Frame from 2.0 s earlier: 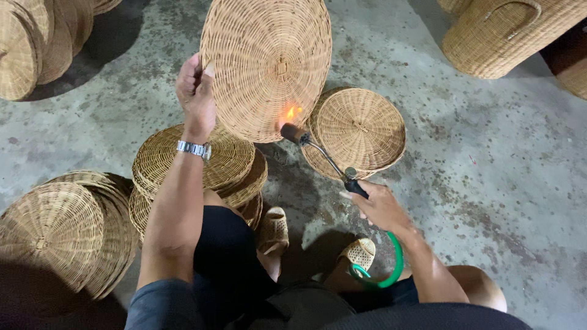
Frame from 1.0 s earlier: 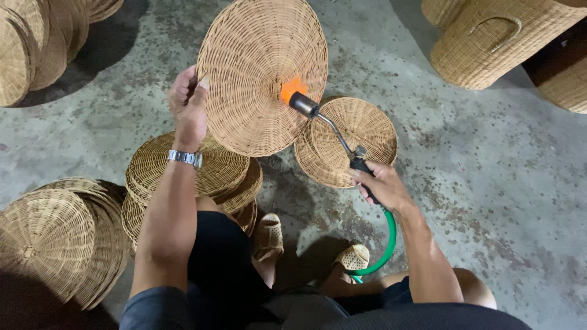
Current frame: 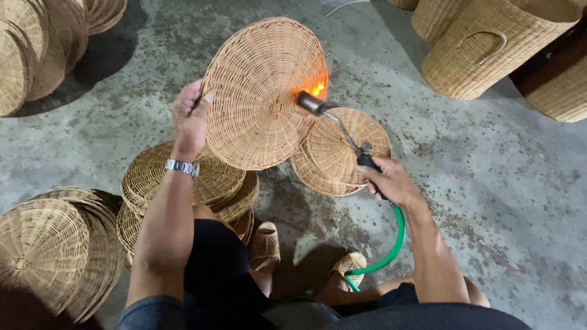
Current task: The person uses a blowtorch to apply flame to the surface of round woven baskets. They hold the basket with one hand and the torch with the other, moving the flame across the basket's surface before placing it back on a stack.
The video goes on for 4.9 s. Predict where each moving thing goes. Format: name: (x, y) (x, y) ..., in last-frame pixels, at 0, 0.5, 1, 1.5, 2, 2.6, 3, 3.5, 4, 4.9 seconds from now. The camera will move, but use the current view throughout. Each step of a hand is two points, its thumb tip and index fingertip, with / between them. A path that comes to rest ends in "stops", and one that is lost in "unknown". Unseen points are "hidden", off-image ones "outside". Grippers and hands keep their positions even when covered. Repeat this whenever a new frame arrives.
blowtorch with green hose: (352, 142) (365, 129) (361, 121) (350, 133) (343, 110) (400, 131) (409, 115) (382, 106) (379, 107) (314, 175)
round woven basket lid: (266, 95) (267, 103) (269, 109) (267, 114) (270, 119) (282, 108) (309, 119) (336, 178) (313, 159) (259, 68)
left hand: (211, 95)/(211, 83) (218, 98)/(216, 88) (224, 99)/(223, 87) (228, 102)/(226, 90) (233, 105)/(229, 94) (216, 99)/(220, 86) (230, 111)/(233, 100) (292, 140)/(284, 103) (290, 133)/(275, 141) (204, 82)/(209, 94)
right hand: (362, 168)/(364, 178) (366, 155)/(370, 166) (365, 144)/(367, 155) (356, 160)/(364, 170) (349, 145)/(353, 151) (385, 158)/(385, 161) (388, 138)/(388, 140) (369, 150)/(383, 139) (369, 147)/(383, 143) (329, 196)/(336, 208)

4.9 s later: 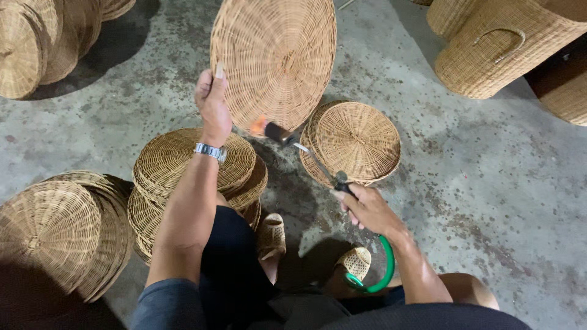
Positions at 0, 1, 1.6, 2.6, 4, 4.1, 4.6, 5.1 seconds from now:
blowtorch with green hose: (325, 171) (367, 146) (373, 147) (383, 137) (374, 154) (372, 153) (395, 146) (434, 167)
round woven basket lid: (275, 60) (274, 63) (275, 69) (283, 87) (285, 135) (284, 134) (291, 168) (293, 193)
left hand: (219, 71)/(224, 83) (204, 76)/(209, 76) (207, 79)/(211, 79) (221, 83)/(222, 93) (270, 104)/(267, 82) (269, 106)/(267, 86) (284, 149)/(289, 138) (272, 169)/(276, 161)
right hand: (339, 192)/(345, 204) (366, 169)/(366, 186) (377, 168)/(377, 186) (388, 155)/(389, 174) (372, 160)/(375, 176) (372, 165)/(375, 179) (394, 166)/(395, 183) (429, 186)/(423, 196)

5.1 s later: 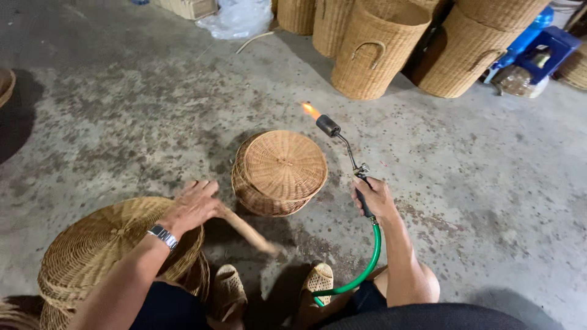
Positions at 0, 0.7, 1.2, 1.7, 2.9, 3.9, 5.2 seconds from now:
blowtorch with green hose: (353, 162) (294, 177) (275, 181) (269, 190) (288, 181) (319, 138) (307, 127)
round woven basket lid: (243, 227) (244, 164) (208, 115) (179, 100) (179, 100) (201, 107) (217, 134)
left hand: (215, 211)/(217, 202) (196, 152)/(200, 161) (147, 143)/(157, 142) (119, 142)/(128, 134) (110, 140)/(124, 140) (125, 136)/(137, 137) (153, 138)/(159, 136)
right hand: (355, 179)/(354, 189) (308, 197)/(314, 209) (292, 207)/(293, 213) (292, 208)/(294, 216) (306, 198)/(314, 210) (326, 162)/(332, 176) (311, 145)/(319, 160)

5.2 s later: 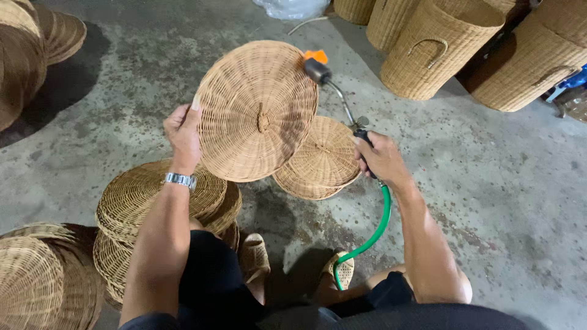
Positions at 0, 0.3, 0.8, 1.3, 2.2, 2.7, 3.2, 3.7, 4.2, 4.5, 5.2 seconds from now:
blowtorch with green hose: (351, 119) (349, 119) (383, 112) (388, 106) (328, 122) (361, 122) (315, 156) (314, 165) (301, 154) (334, 146) (341, 125)
round woven basket lid: (257, 112) (258, 117) (264, 130) (279, 135) (317, 187) (267, 143) (234, 75) (213, 59) (226, 63) (224, 64) (237, 75)
left hand: (196, 107)/(202, 105) (200, 108)/(206, 113) (196, 112)/(202, 115) (198, 117)/(201, 118) (302, 160)/(301, 136) (235, 122)/(236, 125) (181, 101)/(190, 99) (157, 98)/(163, 92) (159, 97)/(169, 91) (158, 97)/(167, 90) (165, 98)/(174, 94)
right hand: (352, 139)/(357, 155) (346, 140)/(350, 156) (366, 140)/(371, 144) (369, 136)/(374, 138) (338, 162)/(351, 139) (366, 145)/(366, 155) (327, 180)/(328, 190) (330, 186)/(330, 195) (318, 176)/(321, 187) (345, 164)/(348, 179) (348, 146)/(347, 159)

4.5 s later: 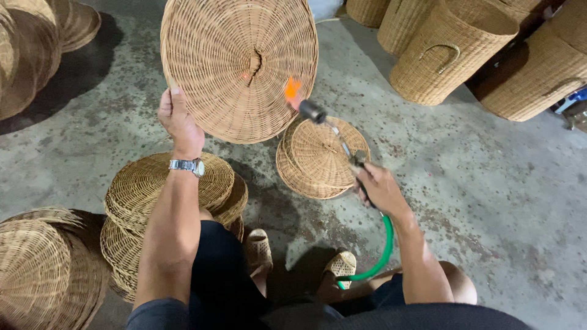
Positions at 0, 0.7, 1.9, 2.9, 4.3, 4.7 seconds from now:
blowtorch with green hose: (346, 148) (354, 128) (363, 110) (370, 155) (317, 163) (353, 169)
round woven basket lid: (241, 60) (253, 72) (266, 88) (258, 73) (235, 52) (248, 65)
left hand: (173, 90)/(182, 84) (181, 92)/(190, 88) (196, 93)/(202, 89) (182, 88)/(184, 81) (168, 85)/(174, 77) (177, 91)/(182, 82)
right hand: (355, 168)/(357, 183) (360, 150)/(358, 163) (367, 130)/(364, 148) (377, 173)/(371, 183) (336, 187)/(341, 202) (365, 190)/(358, 195)

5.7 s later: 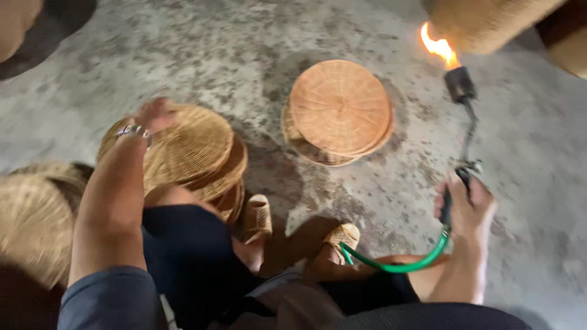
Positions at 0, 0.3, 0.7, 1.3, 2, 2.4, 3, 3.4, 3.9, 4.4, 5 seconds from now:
blowtorch with green hose: (465, 151) (454, 137) (408, 116) (402, 121) (322, 118) (316, 132) (325, 130) (336, 125) (341, 117) (370, 105) (363, 102)
round woven basket lid: (172, 147) (172, 147) (118, 155) (132, 129) (229, 19) (229, 19) (222, 16) (225, 17) (238, 26) (241, 41) (247, 58)
left hand: (200, 111)/(192, 101) (155, 156)/(138, 157) (86, 171)/(78, 177) (125, 110)/(112, 104) (162, 32)/(169, 34) (155, 38)/(159, 31) (142, 37)/(148, 34) (144, 39)/(147, 31) (155, 44)/(158, 38) (160, 45)/(165, 42) (171, 49)/(177, 57)
right hand: (455, 176)/(448, 185) (440, 169)/(439, 183) (397, 142)/(400, 156) (386, 142)/(387, 153) (331, 155)/(335, 164) (327, 161)/(330, 170) (335, 162)/(334, 168) (343, 155)/(341, 165) (348, 141)/(348, 155) (368, 131)/(367, 144) (368, 126)/(369, 142)

